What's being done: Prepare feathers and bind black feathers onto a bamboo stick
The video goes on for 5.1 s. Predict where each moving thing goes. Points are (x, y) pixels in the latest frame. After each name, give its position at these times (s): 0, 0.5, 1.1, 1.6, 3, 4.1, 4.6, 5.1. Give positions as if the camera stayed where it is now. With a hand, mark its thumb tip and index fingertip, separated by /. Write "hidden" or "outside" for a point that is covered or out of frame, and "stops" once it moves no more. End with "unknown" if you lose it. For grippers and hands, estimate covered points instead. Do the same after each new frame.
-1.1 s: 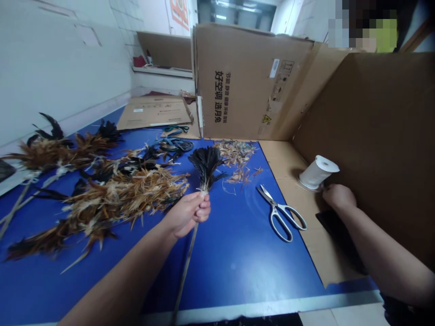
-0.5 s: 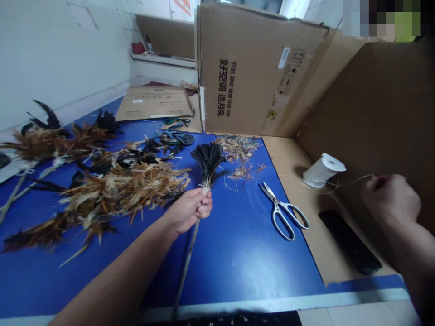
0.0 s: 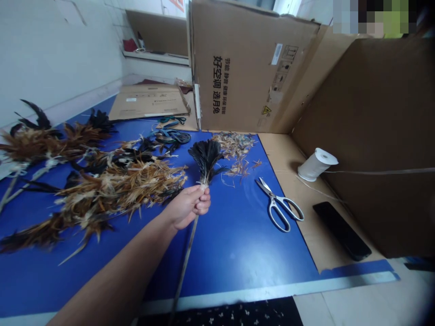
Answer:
bamboo stick with black feather bunch: (203, 191) (204, 192) (204, 194) (206, 193) (201, 190) (189, 183) (212, 192) (175, 175)
thin white string: (341, 181) (336, 189) (300, 177) (306, 174) (209, 187) (215, 176) (212, 177) (212, 172)
left hand: (211, 186)/(206, 194) (214, 188)/(207, 196) (215, 189)/(207, 197) (215, 188)/(208, 196) (210, 178)/(206, 191) (195, 172)/(196, 183) (221, 183)/(214, 196) (186, 164)/(178, 176)

